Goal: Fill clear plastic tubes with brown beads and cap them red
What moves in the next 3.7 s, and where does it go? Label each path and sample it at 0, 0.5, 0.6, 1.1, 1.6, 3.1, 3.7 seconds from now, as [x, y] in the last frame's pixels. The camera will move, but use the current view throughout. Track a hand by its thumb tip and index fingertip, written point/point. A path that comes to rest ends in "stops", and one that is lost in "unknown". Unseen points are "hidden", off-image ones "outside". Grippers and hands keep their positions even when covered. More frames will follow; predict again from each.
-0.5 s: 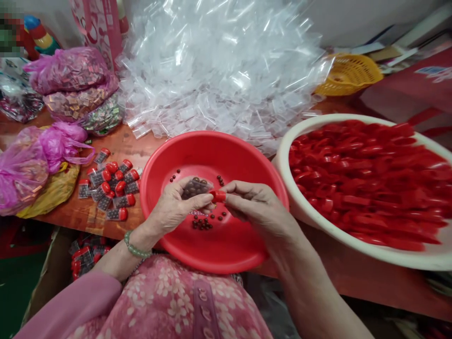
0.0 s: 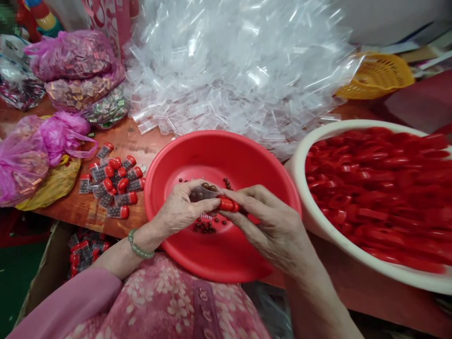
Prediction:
clear plastic tube of brown beads: [205, 194] [209, 194] [212, 199] [206, 194] [198, 201] [189, 200] [192, 198]
red plastic cap: [227, 204] [257, 194] [265, 189] [252, 189] [229, 186] [198, 186] [203, 184]
left hand: [235, 205]/[223, 197] [225, 209]/[232, 194] [228, 209]/[235, 194] [222, 211]/[226, 197] [211, 211]/[218, 200] [206, 213]/[204, 203] [207, 208]/[205, 204]
right hand: [226, 211]/[216, 191] [253, 197]/[254, 178] [259, 196]/[258, 174] [247, 195]/[254, 178] [227, 191]/[232, 175] [200, 192]/[197, 180] [203, 190]/[204, 179]

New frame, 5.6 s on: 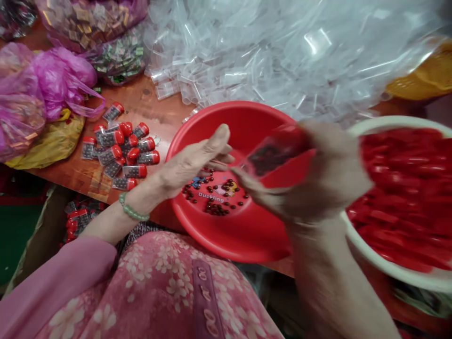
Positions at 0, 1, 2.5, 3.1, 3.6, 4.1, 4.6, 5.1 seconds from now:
clear plastic tube of brown beads: [267, 157] [142, 127] [138, 139] stops
red plastic cap: [293, 139] [151, 119] [155, 141] stops
red Duckling basin: [244, 181] [244, 181] [249, 186] [261, 196] [253, 177] [285, 163] [293, 162] [287, 159]
left hand: [234, 128]/[243, 158] [152, 133]/[152, 116] [182, 171]/[171, 148] [187, 176]/[189, 153] [187, 170]/[192, 150] [205, 165]/[213, 139] [209, 167]/[219, 141] [208, 175]/[241, 145]
right hand: [233, 177]/[275, 125] [377, 168]/[366, 163] unknown

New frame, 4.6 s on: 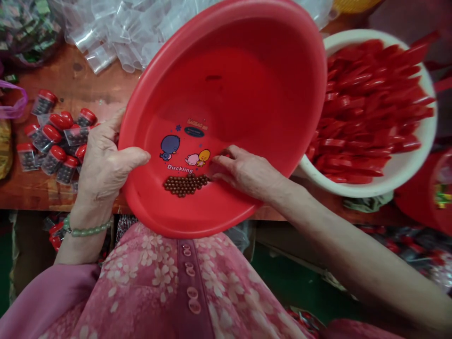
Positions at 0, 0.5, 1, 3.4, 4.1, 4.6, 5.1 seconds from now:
red Duckling basin: [223, 119] [230, 114] [225, 115] [204, 161] stops
clear plastic tube of brown beads: [214, 169] hidden hidden [192, 137] [193, 97] [198, 128] [184, 131]
red plastic cap: hidden hidden hidden hidden hidden [235, 135] [252, 133]
left hand: [150, 148]/[151, 115] [150, 158]/[168, 113] [151, 153]/[170, 115] [211, 148]/[209, 138] [207, 140]/[219, 71] [235, 157]/[220, 109] [220, 149]/[205, 121]
right hand: [215, 172]/[215, 165] [202, 184]/[200, 181] [196, 186]/[191, 186] [303, 132]/[311, 122] unknown

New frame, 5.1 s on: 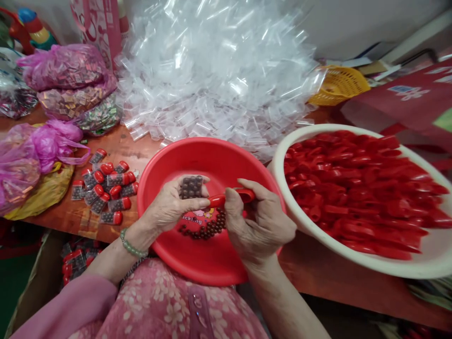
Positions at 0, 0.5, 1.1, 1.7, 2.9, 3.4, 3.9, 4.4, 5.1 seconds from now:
clear plastic tube of brown beads: [191, 187] [191, 188] [189, 190] [183, 188] [195, 194] [188, 202] [185, 205] [185, 202] [185, 200]
red plastic cap: [239, 196] [238, 195] [201, 215] [188, 235] [228, 180] [206, 184] [194, 186] stops
left hand: [215, 204]/[207, 182] [215, 203]/[204, 183] [208, 194]/[199, 182] [197, 188]/[194, 180] [212, 211]/[217, 205] [206, 215]/[205, 213] [195, 224]/[200, 224] [194, 216]/[198, 222] [196, 212]/[194, 220]
right hand: [224, 192]/[234, 184] [251, 181]/[228, 181] [204, 203]/[205, 203] [183, 223]/[184, 220] [225, 187]/[240, 175] [202, 191]/[212, 181] [195, 185]/[201, 181] [195, 182]/[201, 180] [191, 185]/[199, 182]

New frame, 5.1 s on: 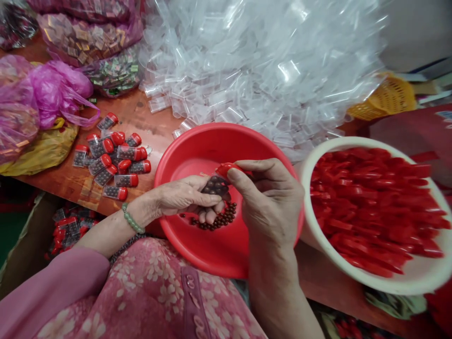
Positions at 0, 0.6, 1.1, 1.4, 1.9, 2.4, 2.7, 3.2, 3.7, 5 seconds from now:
clear plastic tube of brown beads: [215, 187] [214, 184] [212, 186] [214, 185] [213, 191] [213, 196] [213, 195] [213, 192] [213, 188] [230, 195]
red plastic cap: [228, 170] [247, 182] [239, 176] [253, 171] [246, 190] [234, 186] [245, 198] [230, 177] [230, 175] [249, 179]
left hand: [231, 203]/[221, 210] [225, 199]/[222, 204] [223, 198]/[221, 201] [222, 197]/[223, 201] [221, 205]/[217, 206] [221, 208]/[216, 211] [222, 205]/[221, 206] [227, 205]/[223, 203] [227, 201]/[220, 200] [261, 214]/[234, 213]
right hand: [227, 171]/[236, 169] [244, 184]/[251, 177] [235, 181]/[240, 175] [248, 177]/[256, 168] [248, 194]/[246, 193] [237, 190]/[234, 188] [251, 200]/[242, 198] [232, 181]/[236, 172] [229, 179]/[237, 174] [246, 193]/[257, 184]

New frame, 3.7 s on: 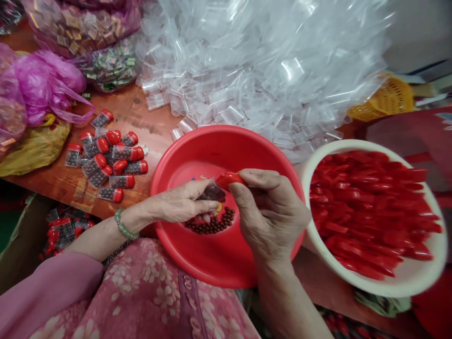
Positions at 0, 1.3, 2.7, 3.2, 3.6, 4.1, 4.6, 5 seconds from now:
clear plastic tube of brown beads: [212, 194] [231, 204] [264, 192] [260, 203] [255, 214] [240, 208] [214, 212] [127, 165]
red plastic cap: [230, 181] [251, 187] [283, 175] [275, 184] [268, 196] [249, 192] [218, 192] [135, 152]
left hand: [226, 208]/[219, 206] [264, 226]/[235, 222] [238, 173]/[240, 185] [270, 196]/[271, 212] [273, 210]/[260, 226] [245, 199]/[249, 210] [222, 203]/[221, 212] [133, 162]/[135, 159]
right hand: [230, 185]/[238, 181] [248, 202]/[259, 192] [227, 193]/[290, 163] [236, 199]/[280, 174] [232, 207]/[272, 186] [223, 209]/[258, 178] [197, 217]/[213, 180] [272, 202]/[267, 188]

